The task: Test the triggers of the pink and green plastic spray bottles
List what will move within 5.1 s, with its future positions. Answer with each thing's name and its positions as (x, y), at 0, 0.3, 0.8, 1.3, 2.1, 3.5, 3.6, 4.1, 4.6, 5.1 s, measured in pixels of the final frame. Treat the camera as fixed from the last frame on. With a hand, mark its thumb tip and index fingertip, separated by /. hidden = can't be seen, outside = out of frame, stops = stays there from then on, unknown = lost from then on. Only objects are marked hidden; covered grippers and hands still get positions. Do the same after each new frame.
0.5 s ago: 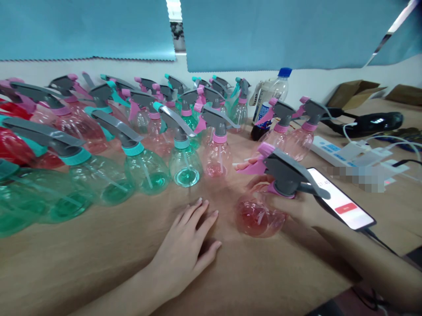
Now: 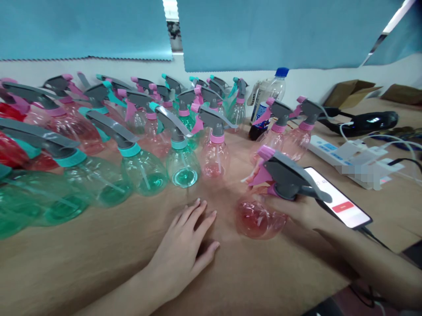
pink spray bottle with grey head: (269, 202) (268, 202) (265, 202) (265, 202) (239, 206) (238, 199) (238, 199) stops
right hand: (257, 193)/(261, 195) (256, 195)/(259, 201) (250, 199)/(243, 198) (252, 197)/(245, 193) (222, 201)/(211, 182) (230, 191)/(225, 199) (229, 193)/(211, 192) (222, 191)/(206, 169) unknown

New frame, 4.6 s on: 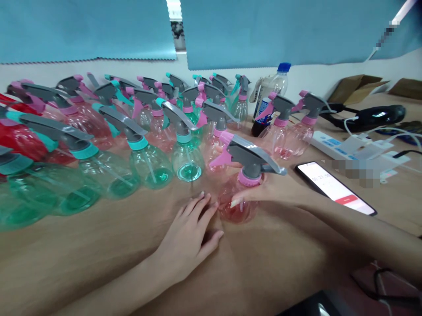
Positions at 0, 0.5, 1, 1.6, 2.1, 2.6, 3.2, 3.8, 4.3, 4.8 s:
pink spray bottle with grey head: (242, 187) (243, 187) (271, 168) (250, 142) (250, 135) stops
pink spray bottle with grey head: (275, 133) (275, 133) (275, 133) (275, 133) (275, 133) (275, 133) (278, 132) (279, 168) (243, 188) (219, 201)
left hand: (219, 231)/(219, 206) (220, 231)/(217, 206) (218, 229)/(218, 206) (219, 219)/(223, 201) (234, 209)/(241, 196) (263, 195)/(270, 187) (267, 194)/(275, 187) (274, 202)/(260, 158) (249, 217)/(235, 174) (221, 234)/(212, 188)

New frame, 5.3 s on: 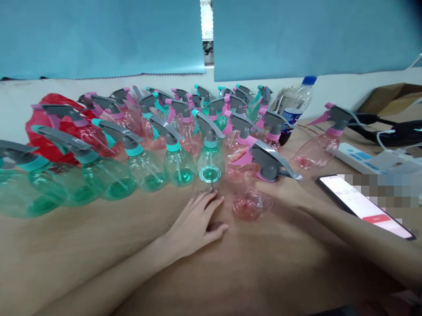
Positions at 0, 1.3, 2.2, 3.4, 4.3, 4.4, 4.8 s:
right hand: (251, 179)/(242, 170) (255, 179)/(256, 182) (251, 181)/(236, 165) (250, 178)/(249, 177) (254, 179)/(253, 183) (254, 178)/(254, 184) (256, 179)/(258, 179)

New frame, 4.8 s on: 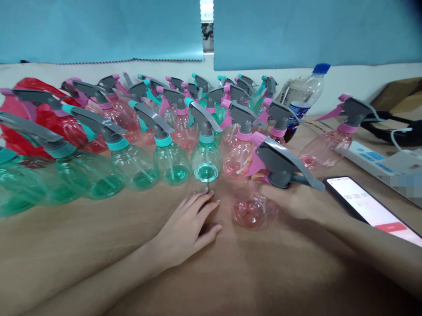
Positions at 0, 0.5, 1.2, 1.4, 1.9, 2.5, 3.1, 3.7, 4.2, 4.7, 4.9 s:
right hand: (257, 182)/(260, 182) (253, 179)/(255, 182) (247, 178)/(248, 179) (239, 175)/(237, 170) (237, 176)/(231, 170) (241, 177)/(235, 171) (254, 181)/(248, 181) (254, 179)/(274, 189) (246, 178)/(236, 166) (249, 177)/(237, 155) (248, 181)/(236, 164)

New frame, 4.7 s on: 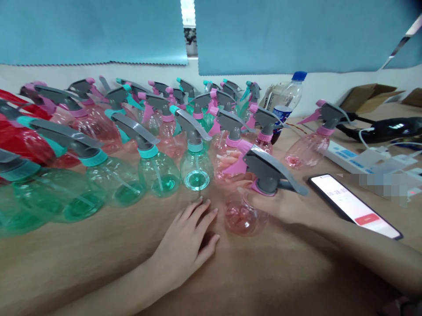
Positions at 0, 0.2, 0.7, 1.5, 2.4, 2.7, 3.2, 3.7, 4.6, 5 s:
right hand: (242, 187)/(228, 164) (242, 190)/(228, 174) (243, 190)/(246, 198) (248, 190)/(250, 193) (244, 191)/(233, 178) (242, 191)/(231, 175) (244, 190)/(229, 178) (247, 195)/(245, 188) (245, 190)/(250, 192) (247, 192)/(235, 185)

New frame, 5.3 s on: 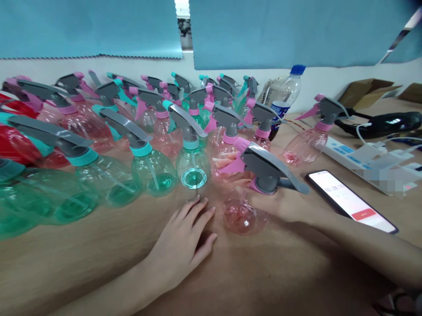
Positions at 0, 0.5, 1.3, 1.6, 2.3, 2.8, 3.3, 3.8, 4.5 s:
pink spray bottle with grey head: (252, 198) (251, 197) (301, 184) (305, 157) (283, 138) stops
pink spray bottle with grey head: (312, 138) (312, 138) (312, 138) (312, 138) (312, 138) (312, 138) hidden hidden (248, 211)
left hand: (213, 234)/(215, 211) (213, 233)/(215, 211) (224, 231)/(231, 212) (249, 229)/(259, 214) (264, 209)/(276, 200) (265, 202)/(277, 193) (266, 201)/(278, 194) (271, 203)/(280, 192) (254, 250)/(239, 190)
right hand: (239, 190)/(222, 176) (227, 194)/(233, 180) (296, 194)/(297, 177) (303, 162)/(308, 147) (285, 140)/(288, 136) (308, 139)/(307, 132) unknown

